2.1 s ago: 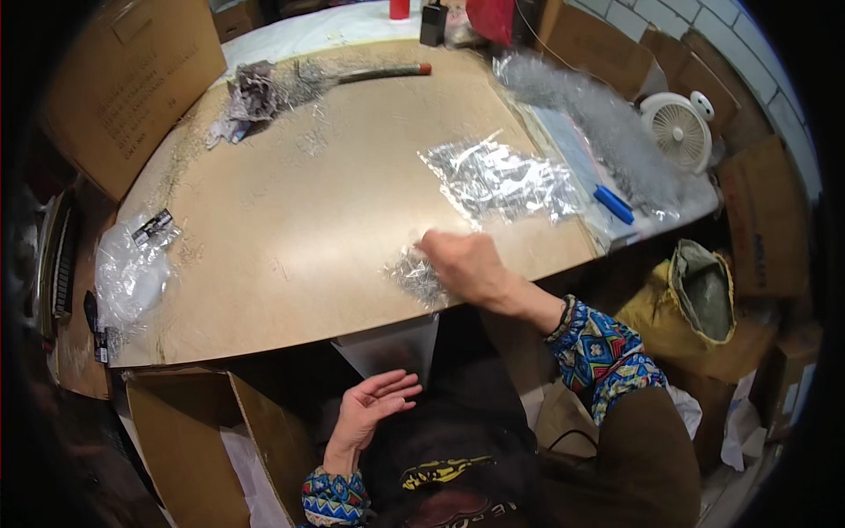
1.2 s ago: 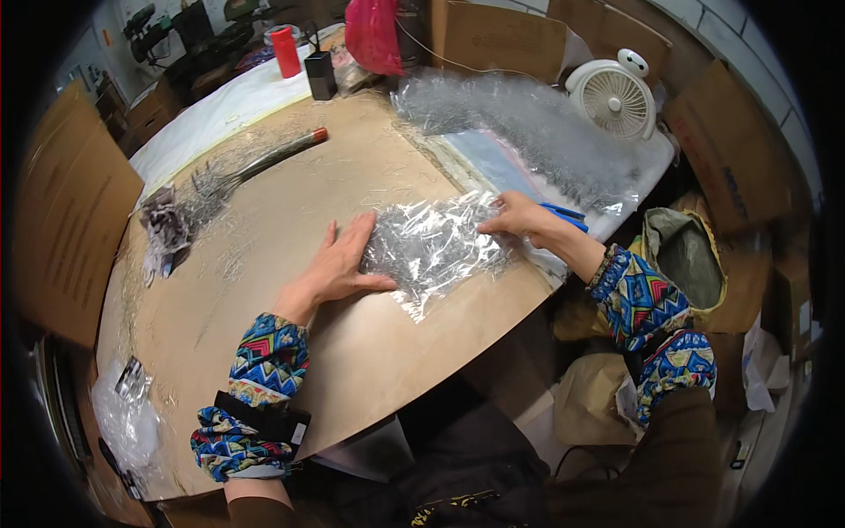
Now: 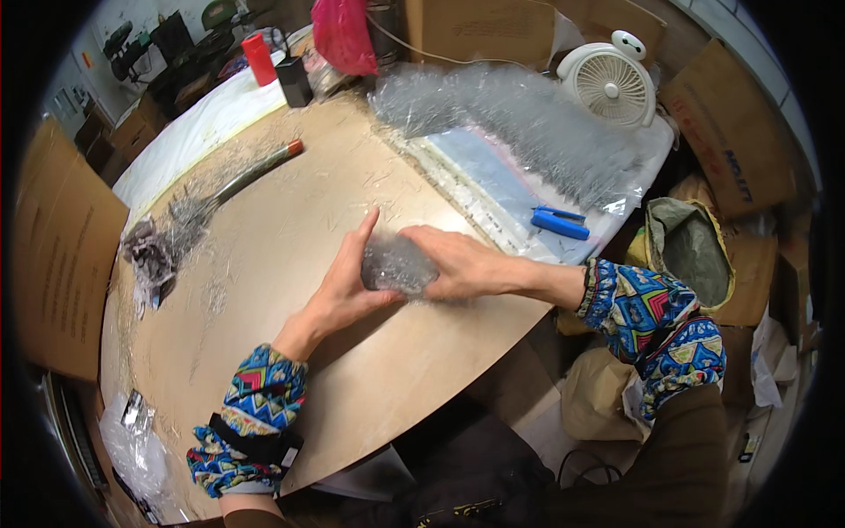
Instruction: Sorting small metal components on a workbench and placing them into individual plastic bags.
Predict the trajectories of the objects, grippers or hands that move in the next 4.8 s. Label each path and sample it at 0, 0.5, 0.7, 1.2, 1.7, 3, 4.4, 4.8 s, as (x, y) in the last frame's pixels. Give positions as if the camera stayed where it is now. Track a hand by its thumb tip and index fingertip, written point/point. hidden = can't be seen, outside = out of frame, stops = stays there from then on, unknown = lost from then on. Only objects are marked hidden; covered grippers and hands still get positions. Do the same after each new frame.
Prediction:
stack of filled clear plastic bags: (397, 265) (444, 140) (430, 126) (425, 123) (425, 123) hidden hidden hidden
metal hand rake with orange-tipped handle: (240, 181) (240, 181) (240, 181) (240, 181) (240, 181) (195, 240) (181, 316) (129, 269)
crumpled wad of printed paper: (149, 260) (149, 260) (149, 260) (149, 260) (149, 260) (209, 316) (89, 278) (79, 273)
tangled clump of metal hooks: (186, 222) (186, 222) (186, 222) (186, 222) (186, 222) (235, 301) (169, 318) (131, 288)
left hand: (399, 301)/(373, 207) (444, 163)/(419, 98) (441, 149)/(397, 90) (450, 138)/(390, 86) (290, 258)/(269, 236) (209, 306)/(207, 294) (105, 275)/(87, 252) (89, 273)/(76, 255)
right hand: (429, 287)/(403, 234) (473, 156)/(444, 121) (466, 138)/(434, 111) (467, 132)/(435, 81) (438, 153)/(421, 106) (252, 85)/(267, 124) (144, 231)/(167, 240) (137, 114)/(159, 146)

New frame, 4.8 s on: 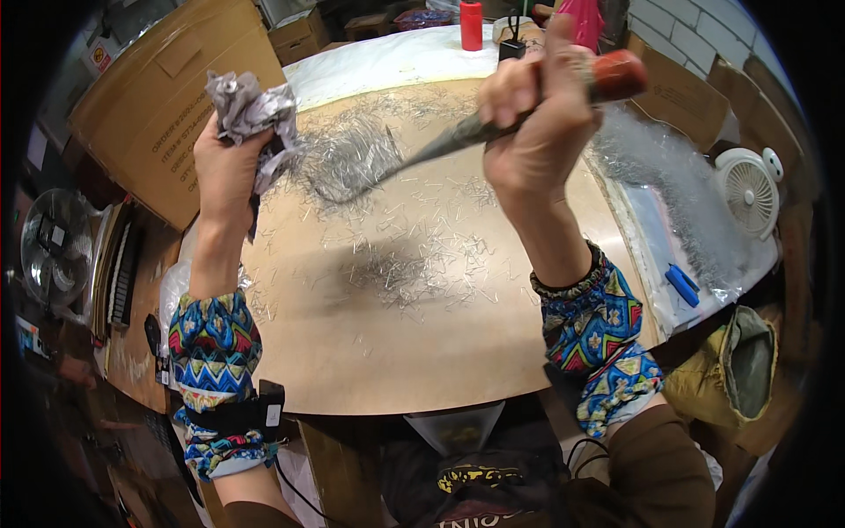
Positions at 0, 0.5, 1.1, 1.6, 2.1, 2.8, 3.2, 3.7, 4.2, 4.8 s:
metal hand rake with orange-tipped handle: (462, 135) (470, 100) (461, 108) (494, 110) (434, 82) (401, 110) (357, 98) (398, 130) stops
crumpled wad of printed paper: (256, 116) (230, 116) (229, 104) (237, 52) (243, 123) (272, 157) (322, 155) (307, 159) stops
tangled clump of metal hooks: (349, 156) (350, 131) (355, 140) (349, 130) (353, 140) (389, 207) (389, 207) (388, 207) (332, 141) (324, 171)
left hand: (268, 122)/(259, 98) (240, 119)/(232, 101) (236, 108)/(221, 81) (237, 46)/(230, 39) (251, 109)/(244, 96) (262, 149)/(267, 142) (281, 162)/(289, 158) (383, 210)/(368, 205) (298, 128)/(297, 117) (330, 184)/(320, 169)
right hand: (526, 22)/(523, 60) outside/(549, 16) outside outside/(588, 22) outside (325, 3)/(350, 32) (379, 20)/(382, 43) (446, 115)/(450, 121) (494, 172)/(498, 170) (497, 165)/(502, 162)

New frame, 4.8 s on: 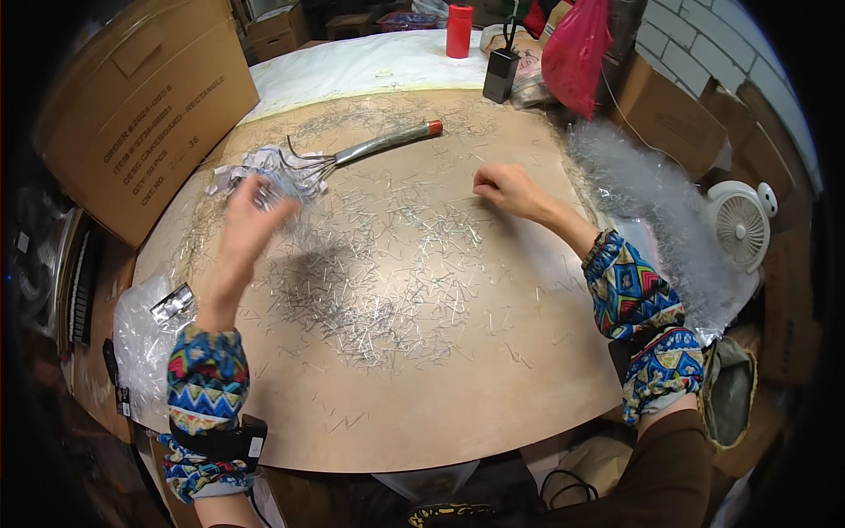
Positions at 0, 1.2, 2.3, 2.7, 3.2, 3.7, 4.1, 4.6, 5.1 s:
tangled clump of metal hooks: (281, 191) (326, 131) (359, 194) stops
small bunch of linked metal hooks: hidden hidden hidden hidden hidden hidden hidden (410, 305) (359, 375)
left hand: (289, 206)/(280, 188) (310, 107)/(310, 104) (355, 305)/(349, 276) (364, 313)/(359, 285) (387, 280)/(389, 253) (376, 257)/(371, 254) (392, 250)/(382, 248) (411, 287)/(415, 292) (346, 363)/(357, 360)
right hand: (475, 191)/(481, 187) (480, 199)/(481, 196) (457, 201)/(456, 196) (426, 249)/(415, 245) (433, 266)/(431, 262) (452, 268)/(449, 260) (506, 224)/(501, 217) (483, 280)/(477, 277) (410, 260)/(407, 256)

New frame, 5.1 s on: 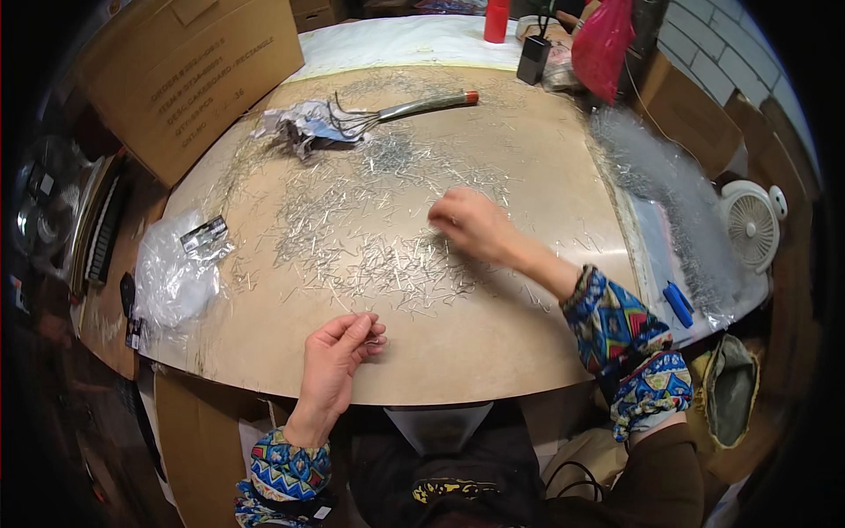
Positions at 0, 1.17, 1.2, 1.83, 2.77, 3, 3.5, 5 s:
small bunch of linked metal hooks: (372, 333) (430, 346) (431, 348) (425, 351) (423, 351) (382, 366) hidden hidden
left hand: (361, 319)/(372, 317) (418, 337)/(424, 326) (419, 339)/(426, 328) (415, 336)/(423, 330) (412, 352)/(423, 340) (364, 352)/(376, 342) (157, 420)/(156, 415) (329, 288)/(329, 261)
right hand: (437, 223)/(434, 219) (429, 337)/(427, 351) (431, 337)/(427, 352) (576, 245)/(574, 240) (429, 350)/(433, 347) (387, 354)/(384, 347) (469, 342)/(464, 335) (437, 327)/(427, 295)

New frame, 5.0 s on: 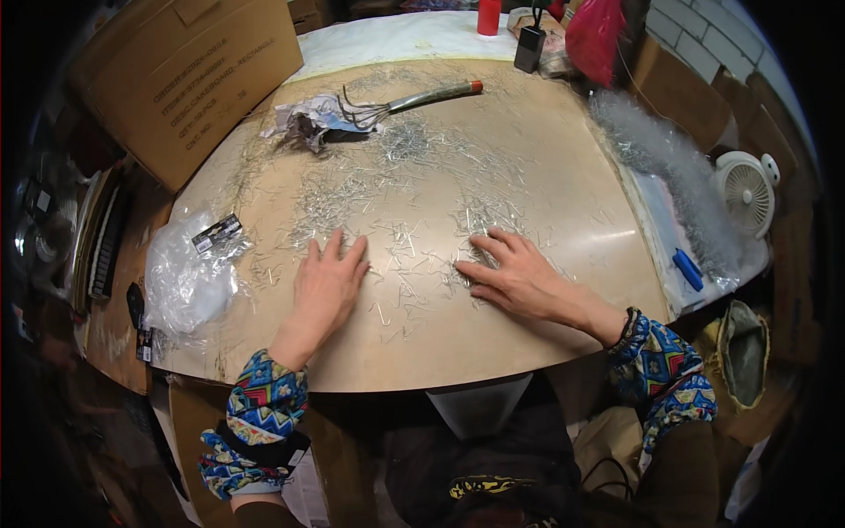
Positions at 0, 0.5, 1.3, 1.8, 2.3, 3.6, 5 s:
left hand: (364, 268)/(362, 242) (434, 280)/(446, 251) (396, 352)/(383, 318) (429, 312)/(418, 284) (422, 316)/(417, 296) (253, 361)/(243, 345) (248, 314)/(242, 303)
right hand: (477, 293)/(464, 263) (493, 285)/(487, 238) (511, 284)/(508, 248) (475, 239)/(471, 231) (445, 164)/(445, 172) (458, 355)/(448, 344) (469, 383)/(460, 375)

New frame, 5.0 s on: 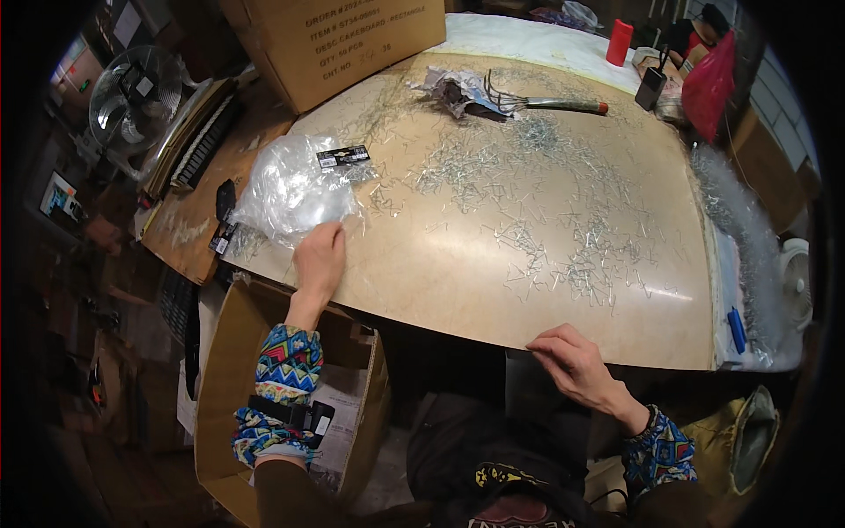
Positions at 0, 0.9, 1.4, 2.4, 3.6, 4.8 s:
small empty clear plastic bag: (321, 215) (474, 400) (511, 456) (509, 432) (501, 428) (530, 427)
left hand: (343, 240)/(338, 229) (460, 377)/(460, 376) (487, 419)/(482, 429) (489, 415)/(489, 410) (501, 425)/(512, 412) (525, 426)/(537, 409)
right hand: (539, 357)/(534, 347) (503, 398)/(502, 389) (530, 434)/(519, 434) (545, 433)/(541, 426) (561, 264)/(556, 252) (350, 263)/(341, 247)

